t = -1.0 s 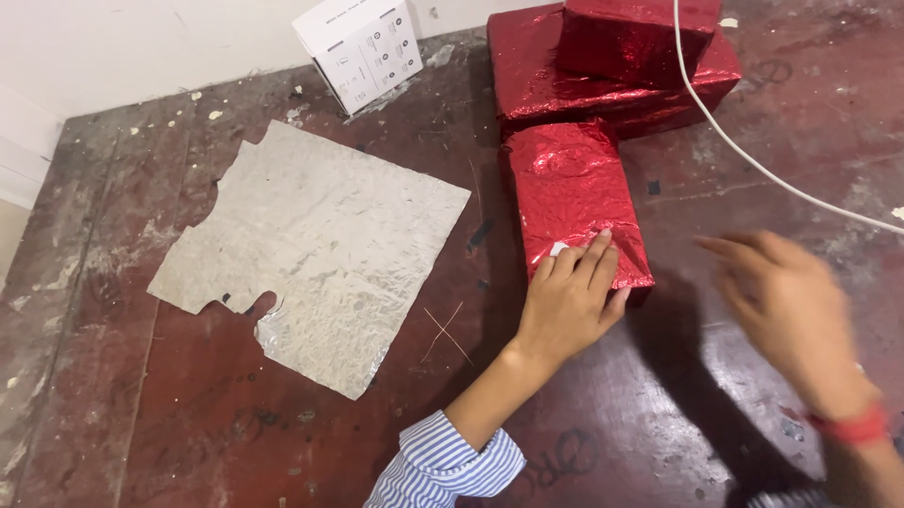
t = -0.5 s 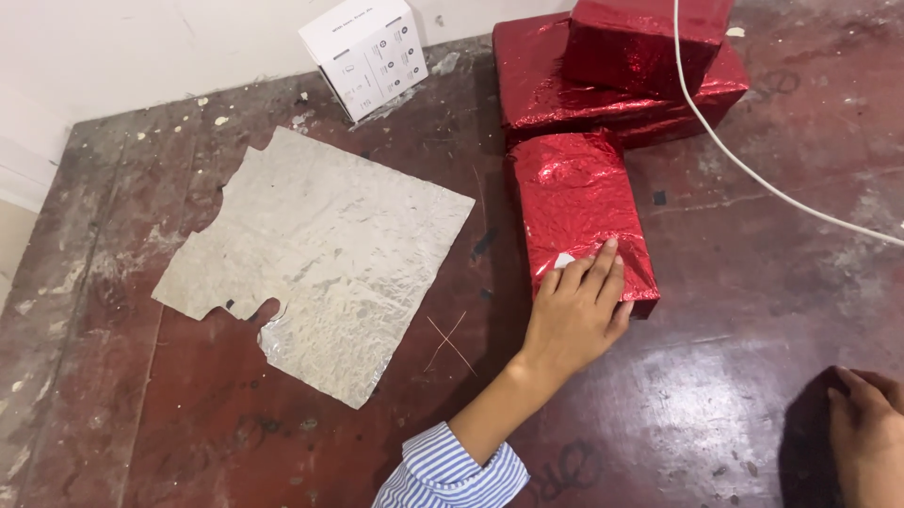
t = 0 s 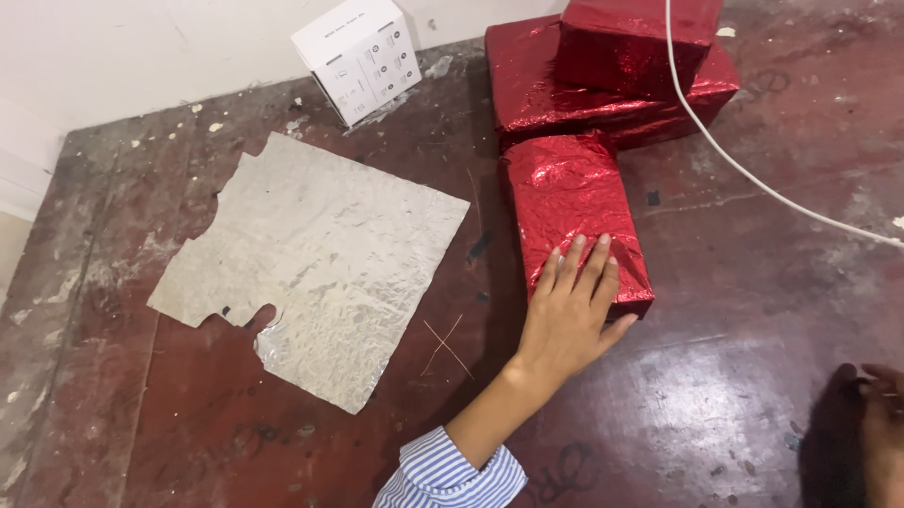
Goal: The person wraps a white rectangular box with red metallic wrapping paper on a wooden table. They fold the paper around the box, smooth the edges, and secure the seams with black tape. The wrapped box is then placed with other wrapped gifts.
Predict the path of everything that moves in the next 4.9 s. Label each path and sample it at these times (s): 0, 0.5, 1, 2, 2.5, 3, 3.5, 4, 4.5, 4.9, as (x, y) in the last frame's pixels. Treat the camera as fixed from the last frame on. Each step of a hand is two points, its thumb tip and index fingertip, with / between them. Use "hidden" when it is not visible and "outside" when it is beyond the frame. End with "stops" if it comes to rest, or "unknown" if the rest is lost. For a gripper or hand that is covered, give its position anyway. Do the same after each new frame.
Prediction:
small strip of black tape: hidden hidden (618, 234) (776, 349) (786, 362) (803, 381) stops
left hand: (632, 315)/(610, 260) (634, 315)/(615, 261) (633, 313)/(615, 259) (602, 281)/(612, 257) (594, 282)/(613, 263) (593, 300)/(599, 229) (601, 300)/(576, 217) (602, 300)/(581, 215) (599, 305)/(591, 225) (598, 305)/(598, 234)
right hand: (860, 379)/(859, 371) (779, 317)/(778, 302) (641, 230)/(636, 219) (786, 363)/(798, 344) (774, 356)/(807, 318) (632, 288)/(659, 257) (642, 289)/(649, 280) (648, 275)/(661, 267) (649, 278)/(636, 265) (629, 298)/(624, 248)

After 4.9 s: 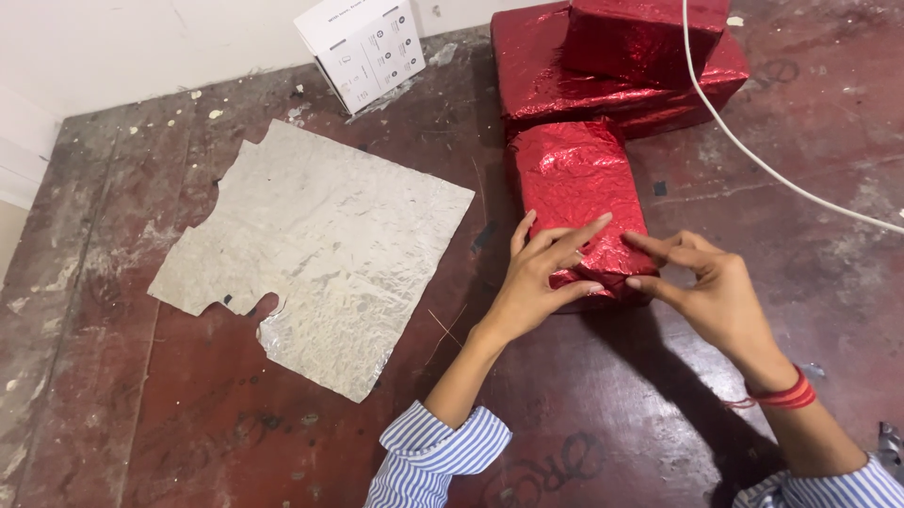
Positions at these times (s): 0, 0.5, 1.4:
left hand: (602, 295)/(603, 223) (601, 293)/(614, 238) (602, 278)/(595, 212)
right hand: (633, 288)/(629, 237) (639, 283)/(624, 243) (637, 264)/(634, 247)

